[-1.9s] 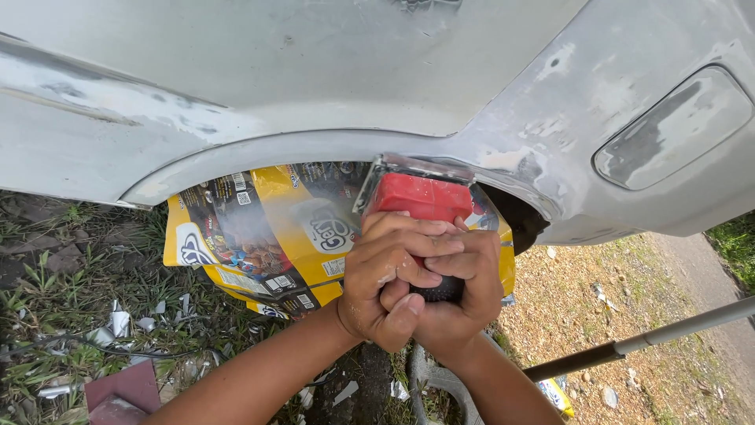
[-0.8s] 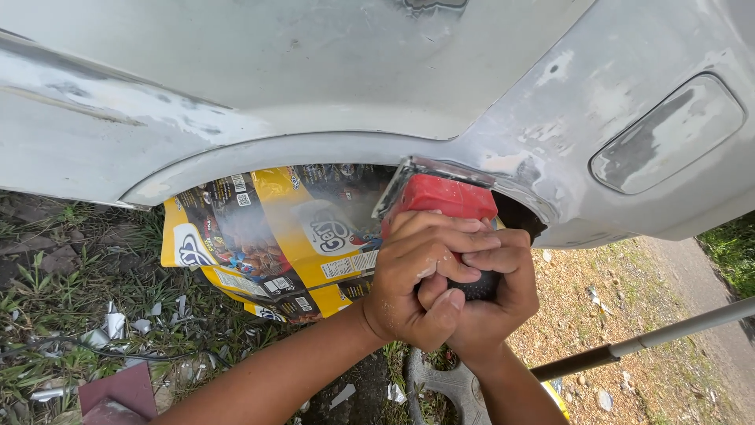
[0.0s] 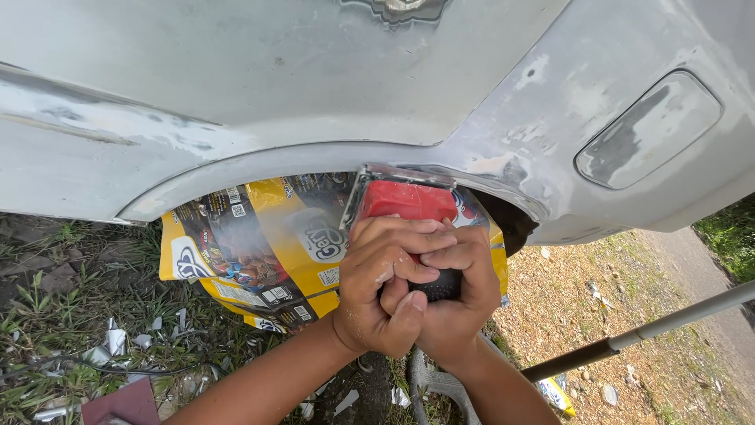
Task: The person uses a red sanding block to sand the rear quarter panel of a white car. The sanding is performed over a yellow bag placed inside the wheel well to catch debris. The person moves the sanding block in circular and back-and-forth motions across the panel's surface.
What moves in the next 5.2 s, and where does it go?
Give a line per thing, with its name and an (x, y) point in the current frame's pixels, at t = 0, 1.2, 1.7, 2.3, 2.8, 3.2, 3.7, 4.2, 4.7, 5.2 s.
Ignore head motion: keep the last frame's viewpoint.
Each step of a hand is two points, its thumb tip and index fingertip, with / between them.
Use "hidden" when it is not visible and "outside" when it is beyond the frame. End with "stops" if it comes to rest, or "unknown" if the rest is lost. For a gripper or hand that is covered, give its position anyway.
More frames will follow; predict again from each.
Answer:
red and black hand sander: (408, 211) (411, 208) (420, 206) (409, 203) (425, 206) (414, 207) (415, 209) (423, 206) (417, 209) (413, 207)
left hand: (421, 292)/(430, 279) (461, 280)/(455, 272) (456, 285)/(455, 278) (437, 287)/(435, 278) (454, 294)/(455, 283) (441, 288)/(440, 278) (445, 288)/(445, 278) (455, 287)/(456, 277) (445, 289)/(445, 278) (448, 288)/(449, 276)
right hand: (406, 266)/(431, 269) (434, 263)/(459, 255) (435, 261)/(462, 260) (413, 268)/(439, 261) (425, 268)/(458, 266) (418, 270)/(443, 263) (423, 265)/(448, 259) (430, 264)/(462, 260) (418, 262)/(449, 259) (429, 260)/(457, 257)

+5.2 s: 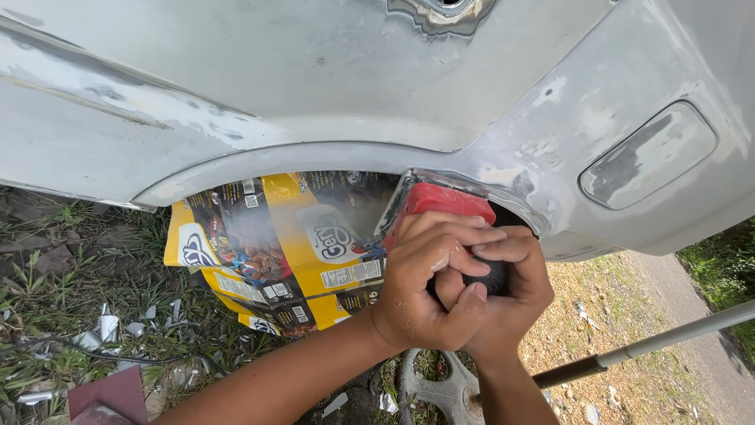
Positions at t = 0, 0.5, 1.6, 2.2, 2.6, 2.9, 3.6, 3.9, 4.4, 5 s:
red and black hand sander: (444, 209) (448, 206) (458, 206) (451, 208) (440, 205) (430, 209) (448, 212) (411, 205) (414, 202) (436, 200)
left hand: (476, 286)/(477, 275) (480, 283)/(482, 273) (491, 282)/(490, 274) (481, 285)/(482, 275) (469, 280)/(466, 272) (455, 287)/(451, 277) (493, 287)/(487, 280) (452, 285)/(447, 279) (472, 282)/(464, 283) (479, 288)/(462, 280)
right hand: (452, 261)/(481, 259) (453, 261)/(484, 256) (462, 260)/(493, 258) (455, 259)/(483, 259) (438, 260)/(468, 259) (429, 267)/(453, 261) (461, 263)/(488, 267) (424, 265)/(448, 267) (453, 278)/(457, 277) (411, 262)/(442, 274)

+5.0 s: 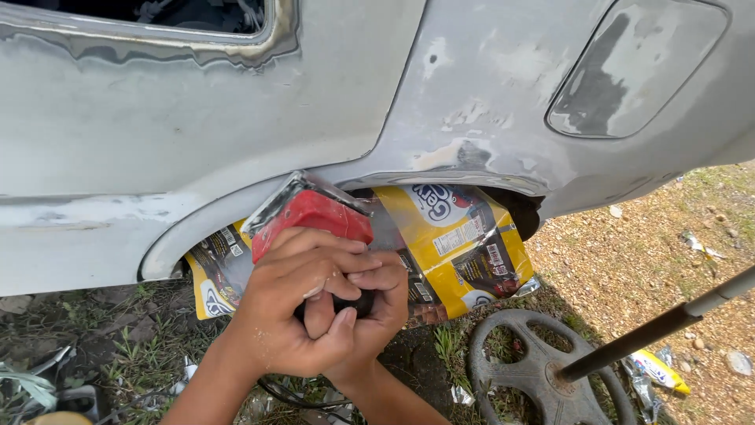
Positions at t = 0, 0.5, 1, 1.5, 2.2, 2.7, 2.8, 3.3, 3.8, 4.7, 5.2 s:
red and black hand sander: (313, 222) (326, 222) (338, 217) (323, 220) (330, 218) (329, 220) (333, 220) (321, 223) (350, 221) (326, 225) (295, 229)
left hand: (355, 307)/(348, 299) (359, 301)/(349, 299) (372, 296)/(360, 294) (343, 299)/(337, 297) (353, 302)/(343, 297) (366, 293)/(351, 291) (365, 297)/(353, 295) (338, 304)/(328, 299) (388, 304)/(383, 294) (373, 302)/(374, 288) (334, 306)/(334, 294)
right hand: (325, 285)/(357, 289) (328, 288)/(349, 286) (333, 278)/(362, 279) (313, 290)/(337, 285) (313, 282)/(351, 285) (348, 290)/(357, 280) (343, 292)/(356, 283) (321, 297)/(334, 288) (383, 298)/(395, 286) (372, 291)/(388, 278) (337, 296)/(354, 283)

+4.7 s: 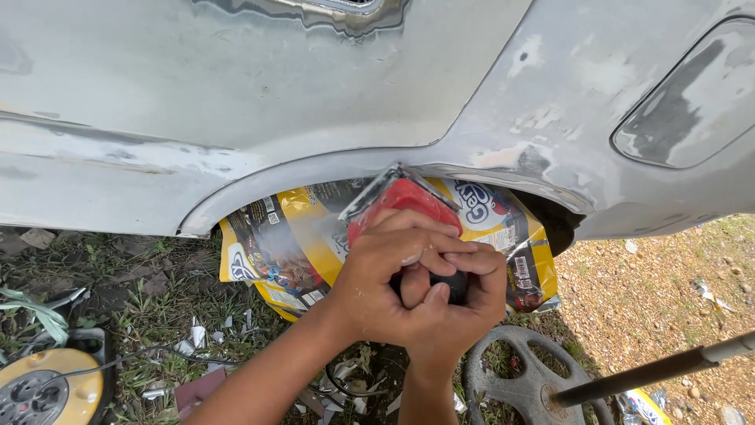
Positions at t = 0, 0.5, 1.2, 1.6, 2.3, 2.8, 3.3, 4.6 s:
red and black hand sander: (403, 207) (375, 205) (407, 199) (366, 198) (411, 201) (353, 211) (394, 208) (417, 209)
left hand: (445, 288)/(445, 275) (410, 285)/(408, 274) (451, 283)/(453, 269) (395, 279)/(392, 268) (448, 281)/(454, 272) (378, 292)/(376, 284) (438, 287)/(437, 282) (465, 288)/(470, 280)
right hand: (440, 278)/(450, 269) (406, 277)/(420, 267) (458, 286)/(469, 266) (390, 266)/(403, 262) (461, 273)/(464, 275) (355, 271)/(385, 275) (431, 269)/(449, 279) (460, 279)/(473, 282)

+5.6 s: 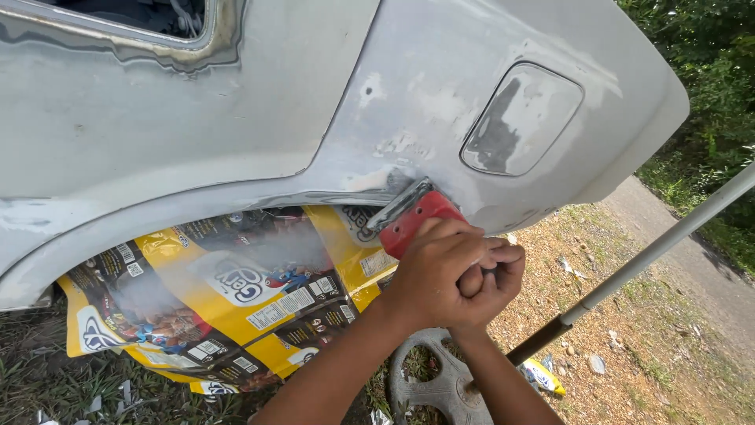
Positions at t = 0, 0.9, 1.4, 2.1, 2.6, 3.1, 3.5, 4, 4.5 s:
red and black hand sander: (422, 220) (388, 230) (465, 226) (358, 238) (434, 216) (475, 221) (454, 217) (454, 217) (439, 218)
left hand: (492, 274)/(487, 264) (404, 310)/(392, 293) (514, 278)/(511, 273) (360, 326)/(354, 316) (458, 281)/(440, 275) (527, 266)/(527, 254) (508, 265)/(507, 251) (516, 259)/(510, 248) (493, 266)/(490, 254)
right hand: (482, 262)/(488, 260) (378, 310)/(379, 277) (480, 276)/(492, 269) (345, 303)/(353, 294) (419, 257)/(439, 261) (503, 258)/(501, 261) (472, 260)/(487, 258) (479, 253)/(495, 253) (451, 255)/(471, 253)

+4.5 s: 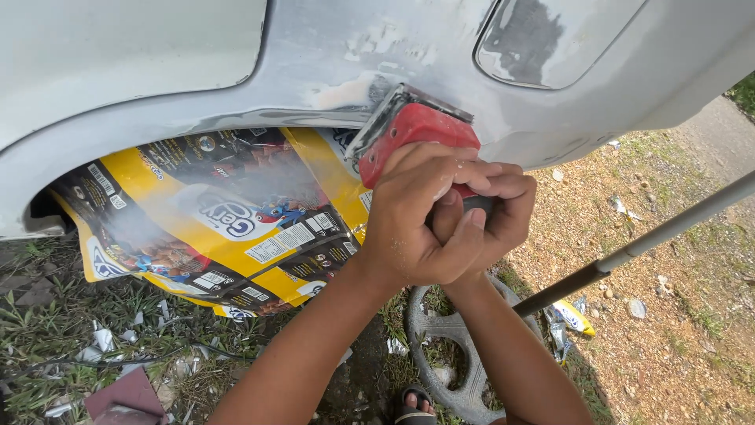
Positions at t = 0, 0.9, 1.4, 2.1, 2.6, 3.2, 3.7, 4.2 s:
red and black hand sander: (418, 139) (462, 137) (430, 130) (424, 144) (421, 143) (451, 135) (424, 156) (504, 136)
left hand: (480, 207)/(479, 190) (558, 177)/(541, 170) (525, 177)/(501, 169) (508, 196)/(486, 189) (499, 193)/(478, 185) (551, 178)/(525, 169) (460, 208)/(427, 207) (582, 175)/(564, 172)
right hand: (439, 190)/(466, 188) (560, 180)/(532, 188) (528, 177)/(498, 185) (527, 183)/(499, 196) (511, 190)/(484, 200) (549, 177)/(520, 187) (467, 213)/(429, 216) (577, 177)/(540, 185)

